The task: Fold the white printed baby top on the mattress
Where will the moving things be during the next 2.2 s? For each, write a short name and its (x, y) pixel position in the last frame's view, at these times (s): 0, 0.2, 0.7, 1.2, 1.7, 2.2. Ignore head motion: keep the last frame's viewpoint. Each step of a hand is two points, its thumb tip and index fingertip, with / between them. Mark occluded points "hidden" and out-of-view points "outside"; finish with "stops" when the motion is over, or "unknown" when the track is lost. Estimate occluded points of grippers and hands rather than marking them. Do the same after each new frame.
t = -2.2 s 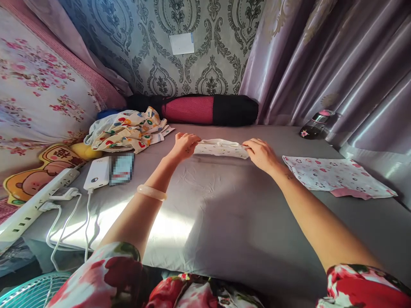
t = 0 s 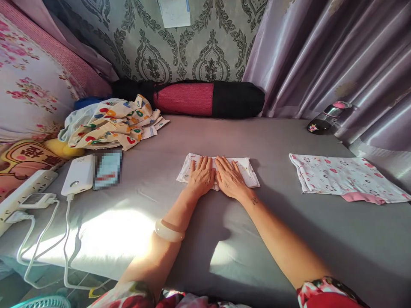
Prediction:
left hand: (213, 169)/(212, 159) (213, 170)/(212, 160) (215, 169)/(211, 157) (216, 170)/(211, 159) (212, 168)/(206, 158) (209, 165)/(201, 157)
right hand: (218, 172)/(215, 160) (217, 172)/(214, 160) (223, 170)/(222, 158) (223, 170)/(224, 159) (227, 169)/(230, 159) (230, 167)/(236, 158)

